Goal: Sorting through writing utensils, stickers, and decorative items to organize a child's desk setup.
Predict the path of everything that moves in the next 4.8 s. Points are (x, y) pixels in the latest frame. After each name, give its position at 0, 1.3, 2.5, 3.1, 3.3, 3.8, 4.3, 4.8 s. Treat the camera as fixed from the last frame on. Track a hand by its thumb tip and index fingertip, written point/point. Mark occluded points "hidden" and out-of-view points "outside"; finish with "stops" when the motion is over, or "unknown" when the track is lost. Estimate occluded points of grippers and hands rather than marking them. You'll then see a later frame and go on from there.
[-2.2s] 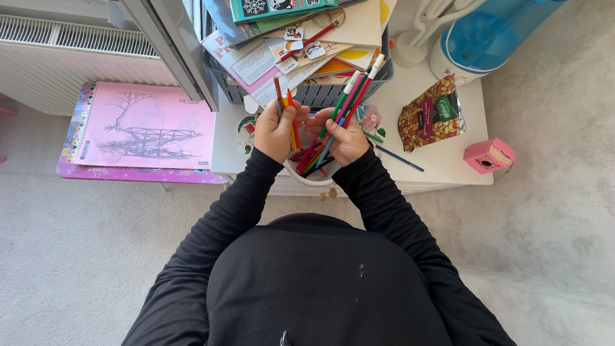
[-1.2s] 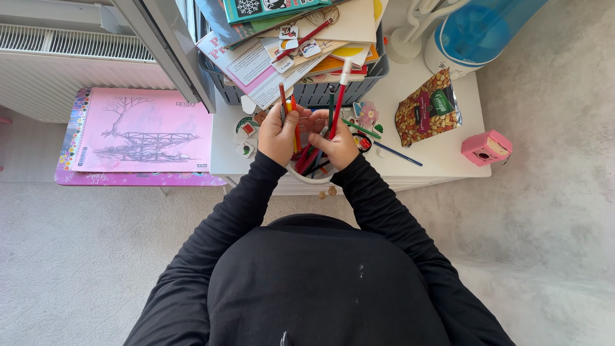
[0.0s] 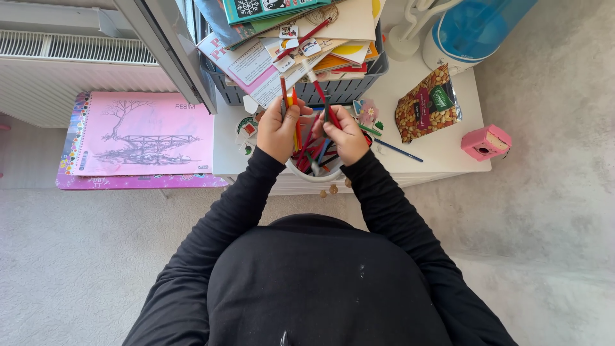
gray marker: (283, 108) (309, 141) (301, 136) (284, 148) (288, 173) (291, 159) (296, 127) (308, 98)
yellow marker: (293, 121) (315, 148) (308, 130) (315, 143) (309, 148) (303, 132) (299, 103) (313, 104)
orange marker: (297, 119) (319, 143) (314, 115) (319, 133) (313, 131) (322, 96) (304, 111) (319, 108)
left hand: (294, 104)/(300, 103) (321, 126)/(331, 124) (299, 105)/(307, 99) (278, 97)/(295, 92) (310, 137)/(327, 139) (304, 129)/(316, 127) (299, 103)/(308, 102) (321, 113)/(325, 109)
right hand: (325, 122)/(322, 117) (326, 108)/(323, 103) (326, 146)/(324, 143) (347, 149)/(342, 144) (341, 142)/(338, 134) (340, 124)/(339, 120) (295, 157)/(290, 152) (362, 138)/(360, 119)

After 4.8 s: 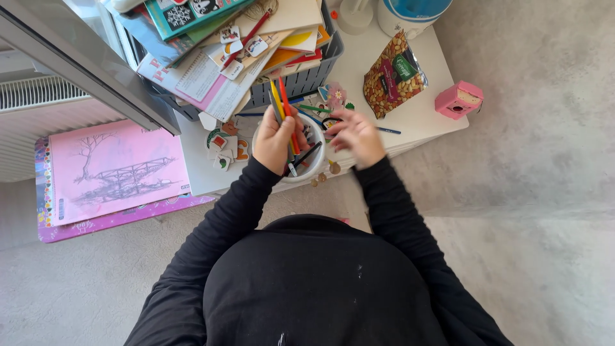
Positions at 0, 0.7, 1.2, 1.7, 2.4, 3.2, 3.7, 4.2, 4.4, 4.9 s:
white plastic bucket: (296, 150) (296, 150) (296, 150) (296, 150) (298, 148) (416, 134) (447, 112) (439, 114) stops
gray marker: (275, 106) (285, 106) (266, 105) (260, 101) (255, 108) (382, 103) (409, 101) (360, 86) (328, 97) (306, 128)
yellow marker: (282, 111) (292, 105) (271, 102) (263, 96) (259, 103) (388, 100) (415, 99) (365, 83) (333, 92) (312, 124)
orange marker: (288, 113) (296, 109) (279, 107) (272, 102) (266, 104) (391, 109) (417, 106) (370, 87) (338, 98) (316, 128)
purple marker with white cap: hidden hidden (336, 117) (346, 105) hidden hidden hidden hidden hidden hidden
left hand: (291, 119)/(295, 113) (297, 112)/(303, 107) (281, 111)/(287, 102) (272, 108)/(278, 101) (266, 115)/(271, 110) (387, 115)/(393, 115) (414, 112)/(417, 110) (370, 96)/(374, 94) (339, 105)/(342, 100) (313, 137)/(318, 134)
right hand: (341, 133)/(334, 113) (333, 132)/(333, 126) (334, 119)/(334, 114) (372, 87)/(370, 85) (321, 130)/(321, 119) (450, 136)/(445, 136) (466, 130)/(465, 133) (467, 114)/(475, 109) (409, 117)/(410, 114) (371, 124)/(370, 122)

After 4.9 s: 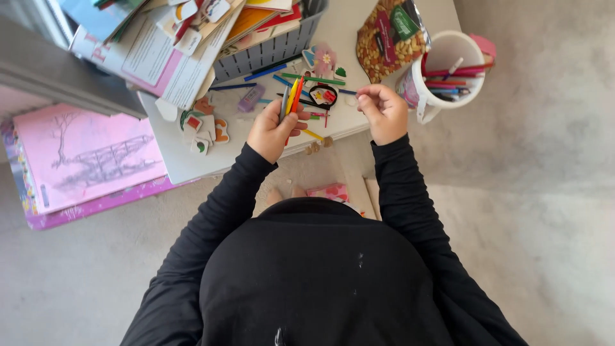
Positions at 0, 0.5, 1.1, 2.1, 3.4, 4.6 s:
gray marker: (284, 103) (310, 113) (323, 114) (246, 99) (236, 113) (299, 104)
yellow marker: (291, 98) (317, 109) (331, 110) (252, 93) (242, 106) (317, 101)
orange marker: (296, 103) (320, 115) (333, 118) (257, 93) (249, 103) (322, 110)
left hand: (293, 113)/(299, 110) (316, 123)/(323, 120) (329, 126)/(337, 124) (252, 111)/(259, 99) (247, 122)/(251, 115) (309, 117)/(309, 117)
right hand: (362, 96)/(360, 94) (399, 125)/(398, 123) (399, 144)/(399, 142) (330, 112)/(331, 109) (279, 115)/(284, 112) (349, 93)/(353, 97)

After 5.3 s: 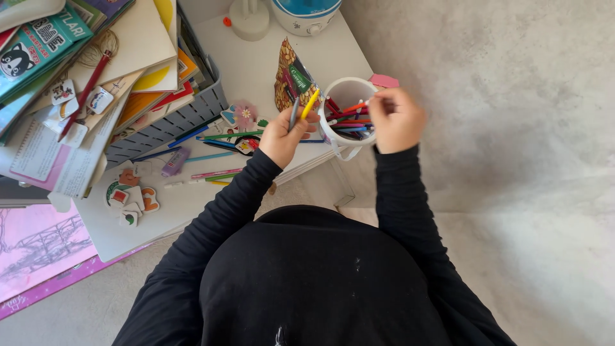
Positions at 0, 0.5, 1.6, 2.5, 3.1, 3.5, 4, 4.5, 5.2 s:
gray marker: (294, 113) (210, 121) (81, 210) (159, 182) (229, 153) (290, 146) (291, 131) (212, 133) (107, 153)
yellow marker: (310, 104) (218, 101) (107, 186) (192, 160) (255, 139) (315, 137) (360, 116) hidden hidden
bunch of pencils and green marker: (217, 174) (217, 174) (217, 174) (217, 174) (217, 174) (217, 174) (217, 174) (212, 174) (204, 174)
left hand: (303, 120)/(311, 114) (227, 122)/(233, 113) (101, 210)/(103, 190) (168, 184)/(171, 167) (237, 156)/(242, 143) (301, 148)/(304, 135) (311, 130)/(310, 117) (223, 131)/(216, 138) (109, 173)/(108, 157)
right hand: (376, 97)/(380, 96) (279, 129)/(281, 123) (173, 177)/(166, 171) (228, 140)/(221, 135) (274, 131)/(274, 122) (323, 139)/(325, 128) (379, 122)/(381, 114) (310, 119)/(309, 105) (222, 174)/(224, 175)

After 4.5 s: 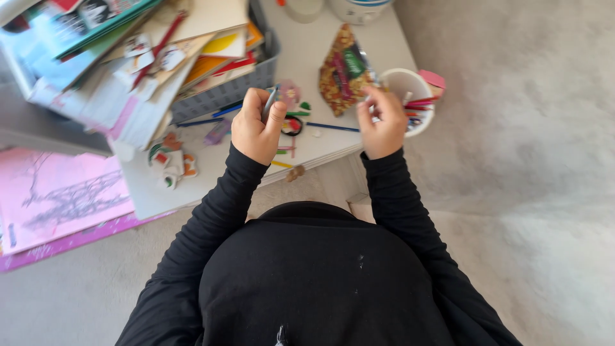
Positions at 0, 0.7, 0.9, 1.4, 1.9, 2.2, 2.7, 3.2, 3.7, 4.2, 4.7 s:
gray marker: (270, 103) (171, 107) (169, 107) (193, 115) (201, 120) (196, 124) (201, 118) (265, 93) (408, 76) (395, 62) (328, 77)
bunch of pencils and green marker: (250, 150) (242, 147) (242, 147) (252, 141) (246, 136) (242, 132) (245, 125) (301, 105) (435, 96) (445, 86) (403, 93)
left hand: (282, 103)/(272, 109) (170, 127)/(171, 112) (166, 126)/(170, 112) (194, 132)/(194, 119) (203, 133)/(201, 122) (198, 138)/(197, 127) (203, 134)/(201, 121) (275, 111)/(269, 101) (409, 90)/(413, 78) (398, 77)/(398, 71) (330, 89)/(334, 87)
right hand: (364, 104)/(366, 89) (258, 151)/(260, 151) (259, 150)/(259, 150) (263, 161)/(266, 149) (252, 143)/(253, 134) (253, 139)/(250, 127) (263, 133)/(262, 127) (294, 112)/(295, 111) (415, 90)/(412, 85) (431, 84)/(423, 81) (432, 82)/(433, 81)

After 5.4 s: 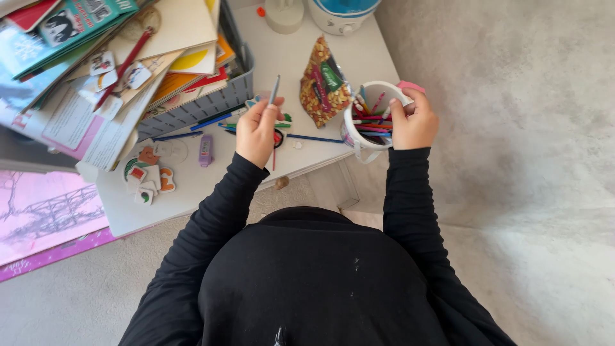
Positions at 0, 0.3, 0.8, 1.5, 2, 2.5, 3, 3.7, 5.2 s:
gray marker: (274, 92) (226, 99) (203, 139) (225, 173) (154, 177) (152, 178) (149, 176) (183, 178) (333, 85)
small white picture sticker: hidden hidden (259, 141) (237, 134) (184, 179) (177, 184) stops
blue marker: (211, 121) (211, 121) (211, 121) (211, 121) (211, 121) (211, 121) (211, 121) (228, 117) (351, 90)
dark blue pencil: (178, 136) (178, 136) (178, 136) (178, 136) (178, 136) (178, 136) (184, 135) (193, 135) (417, 85)
left hand: (275, 108)/(283, 103) (226, 118)/(228, 105) (204, 152)/(203, 144) (213, 183)/(218, 178) (156, 193)/(159, 187) (152, 193)/(156, 188) (147, 192)/(152, 185) (177, 190)/(180, 188) (347, 92)/(350, 87)
right hand: (392, 101)/(401, 93) (298, 119)/(299, 113) (267, 144)/(265, 134) (246, 133)/(247, 131) (188, 173)/(181, 162) (196, 155)/(193, 142) (186, 140)/(185, 132) (209, 133)/(207, 124) (421, 115)/(425, 112)

